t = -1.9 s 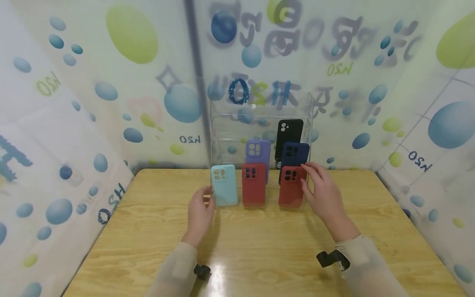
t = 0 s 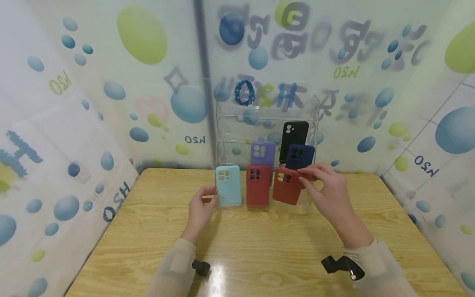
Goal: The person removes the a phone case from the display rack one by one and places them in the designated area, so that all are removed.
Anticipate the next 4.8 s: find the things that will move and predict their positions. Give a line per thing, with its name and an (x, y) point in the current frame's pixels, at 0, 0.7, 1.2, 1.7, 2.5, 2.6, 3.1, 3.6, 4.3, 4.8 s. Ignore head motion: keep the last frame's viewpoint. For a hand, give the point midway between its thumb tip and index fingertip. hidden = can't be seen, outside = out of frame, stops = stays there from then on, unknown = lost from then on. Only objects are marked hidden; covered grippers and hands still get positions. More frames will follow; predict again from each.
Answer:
red phone case: (288, 186) (248, 234) (230, 245) (226, 250) stops
right hand: (296, 176) (253, 210) (236, 217) (231, 221) (230, 225) (229, 225) (232, 221) (248, 189) (261, 171) (262, 171)

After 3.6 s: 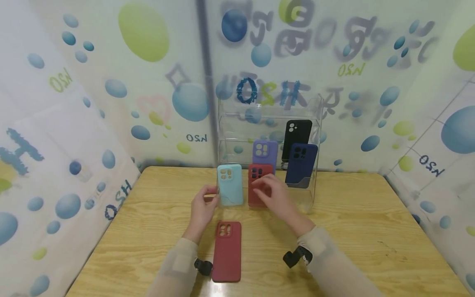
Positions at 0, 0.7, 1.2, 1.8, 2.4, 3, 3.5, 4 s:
red phone case: (259, 184) (259, 184) (260, 185) (262, 185) (259, 190) (258, 228) (258, 241) (257, 248)
right hand: (250, 188) (263, 170) (265, 170) (265, 173) (266, 175) (265, 203) (262, 214) (259, 218)

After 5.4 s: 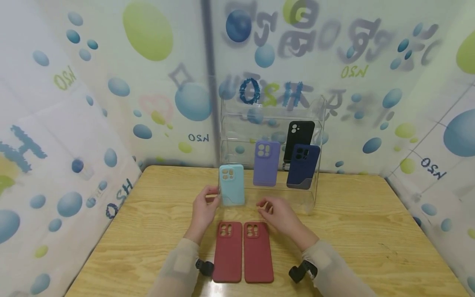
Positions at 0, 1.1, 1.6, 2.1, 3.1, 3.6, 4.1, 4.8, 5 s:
light blue phone case: (232, 185) (232, 185) (232, 186) (234, 187) (264, 193) (283, 216) (289, 235) (290, 250) (290, 250)
right hand: (253, 208) (237, 169) (237, 171) (239, 175) (275, 176) (292, 194) (296, 208) (290, 222) (288, 223)

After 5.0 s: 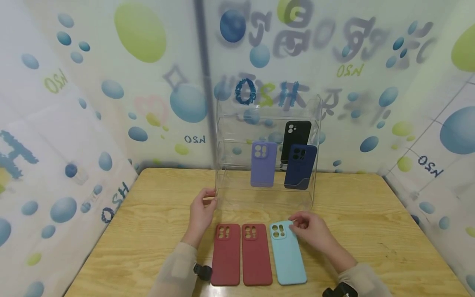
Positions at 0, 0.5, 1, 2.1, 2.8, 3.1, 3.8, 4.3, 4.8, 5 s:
navy blue phone case: (301, 167) (301, 167) (301, 167) (301, 167) (300, 167) (300, 167) (301, 167) (303, 162) stops
right hand: (286, 223) (285, 227) (286, 228) (306, 157) (309, 151) (309, 151) (311, 153) (314, 150) (318, 148) (318, 149)

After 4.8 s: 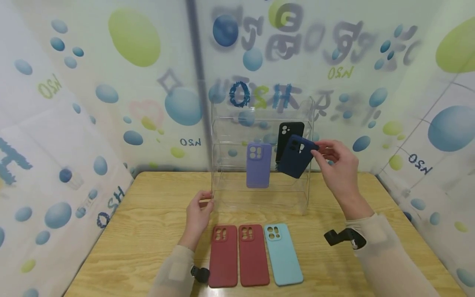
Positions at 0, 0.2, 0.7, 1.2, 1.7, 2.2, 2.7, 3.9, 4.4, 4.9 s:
navy blue phone case: (297, 157) (296, 160) (298, 177) (302, 195) (310, 214) (309, 228) (310, 240) (309, 254) stops
right hand: (311, 148) (310, 149) (310, 161) (312, 175) (315, 192) (314, 204) (311, 214) (308, 227) (298, 221) (283, 195)

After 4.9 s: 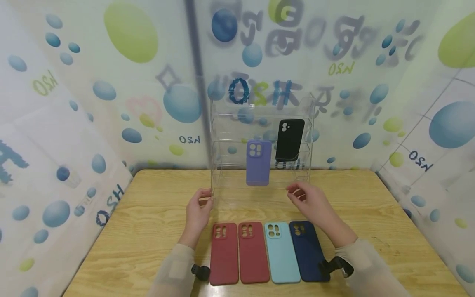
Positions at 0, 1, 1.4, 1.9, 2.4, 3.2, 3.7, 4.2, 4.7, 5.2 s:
lavender phone case: (258, 163) (258, 163) (258, 163) (259, 164) (262, 164) (266, 161) (273, 173) (291, 188) (313, 201) (335, 223)
right hand: (283, 193) (266, 153) (264, 148) (265, 149) (269, 152) (276, 151) (283, 161) (303, 173) (326, 183) (344, 200)

